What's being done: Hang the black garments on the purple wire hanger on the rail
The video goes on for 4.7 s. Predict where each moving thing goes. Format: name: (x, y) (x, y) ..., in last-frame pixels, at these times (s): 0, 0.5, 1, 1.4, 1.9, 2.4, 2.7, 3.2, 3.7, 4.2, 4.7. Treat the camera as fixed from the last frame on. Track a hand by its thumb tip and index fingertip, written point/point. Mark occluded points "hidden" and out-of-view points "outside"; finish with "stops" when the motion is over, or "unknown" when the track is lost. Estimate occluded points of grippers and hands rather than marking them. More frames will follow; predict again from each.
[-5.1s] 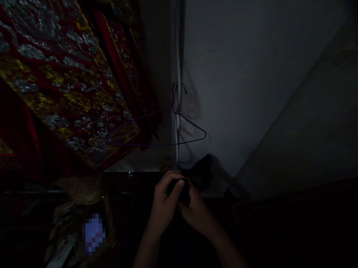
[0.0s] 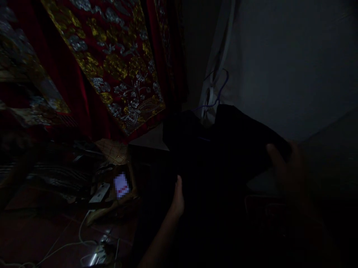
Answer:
black garment: (213, 175) (184, 166) (186, 169) (192, 163) (192, 166) (203, 172) (200, 170) (192, 165) (200, 194) (217, 199) (202, 181)
left hand: (180, 173)/(183, 172) (188, 190)/(179, 182) unknown

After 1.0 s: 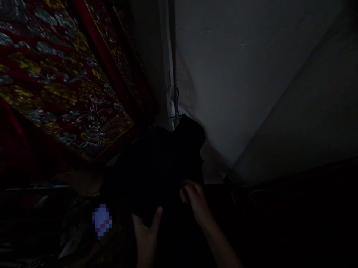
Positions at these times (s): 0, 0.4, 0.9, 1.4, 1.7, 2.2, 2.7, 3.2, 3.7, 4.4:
black garment: (165, 182) (170, 175) (169, 178) (174, 184) (172, 183) (171, 176) (180, 208) (197, 208) (181, 192) (181, 195)
right hand: (182, 181)/(183, 194) (176, 190)/(173, 204) (189, 133)/(187, 140) (181, 143)/(177, 155) (178, 148)/(176, 159) (174, 185)/(175, 200) (177, 189)/(176, 178) (205, 185)/(192, 183) (189, 138)/(188, 144) (208, 150)/(212, 158)

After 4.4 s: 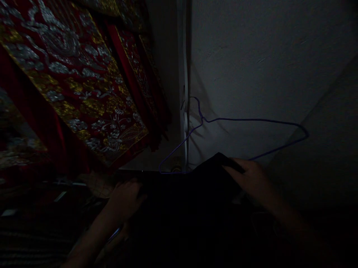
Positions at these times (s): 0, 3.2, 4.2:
black garment: (190, 212) (195, 192) (186, 204)
purple wire hanger: (213, 138) (196, 126) (171, 152)
left hand: (143, 192)/(143, 191) (159, 167)/(161, 160) (146, 159)/(145, 148)
right hand: (222, 165)/(226, 175) (242, 187)/(236, 171) (226, 155)/(221, 159)

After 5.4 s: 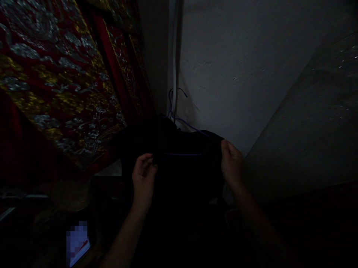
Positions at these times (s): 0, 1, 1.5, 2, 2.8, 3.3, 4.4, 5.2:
black garment: (176, 182) (165, 179) (163, 178) (169, 183) (174, 188) (164, 186) (179, 207) (165, 203)
purple wire hanger: (176, 130) (174, 120) stops
left hand: (156, 164)/(152, 157) (154, 184)/(154, 179) (162, 201)/(163, 192) (174, 199)/(176, 202) (165, 134)/(168, 135) (124, 167)/(124, 176) unknown
right hand: (223, 139)/(216, 147) (171, 185)/(168, 192) (175, 190)/(173, 201) (175, 149)/(174, 158) (174, 144)/(178, 154) (179, 183)/(179, 194) (187, 149)/(188, 156) (196, 149)/(201, 158)

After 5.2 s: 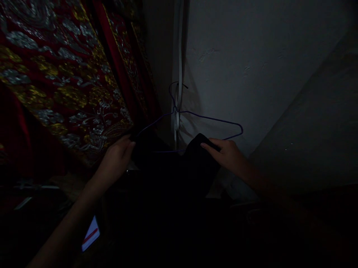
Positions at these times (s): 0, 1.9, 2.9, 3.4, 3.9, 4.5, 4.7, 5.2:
black garment: (171, 197) (176, 191) (174, 170) (166, 178) (167, 177) (171, 176) (179, 175) (180, 185)
purple wire hanger: (182, 128) (164, 133) (183, 111) (185, 116) stops
left hand: (135, 142)/(134, 151) (157, 134)/(159, 133) (145, 172)/(142, 171) (148, 199)/(144, 197) (142, 195)/(123, 191) (179, 197)/(182, 202) (178, 186)/(183, 182) (164, 128)/(165, 128)
right hand: (201, 145)/(207, 153) (207, 179)/(188, 174) (217, 144)/(220, 115) (179, 190)/(178, 194) (183, 192)/(184, 203) (191, 136)/(190, 148) (190, 136)/(187, 149) (185, 148)/(183, 159)

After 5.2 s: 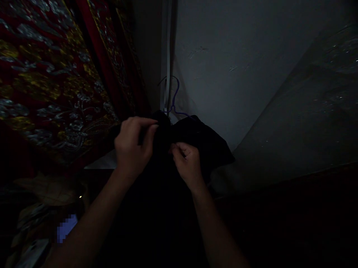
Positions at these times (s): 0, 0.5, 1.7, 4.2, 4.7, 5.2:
black garment: (165, 182) (165, 181) (160, 205) (139, 207) (162, 164) (169, 178)
purple wire hanger: (173, 113) (173, 113) (173, 113) (124, 171) (164, 98) (167, 118)
right hand: (172, 146)/(170, 157) (178, 175)/(177, 187) (181, 144)/(180, 150) (177, 171)/(173, 158) (210, 114)/(205, 120) (225, 149)/(227, 145)

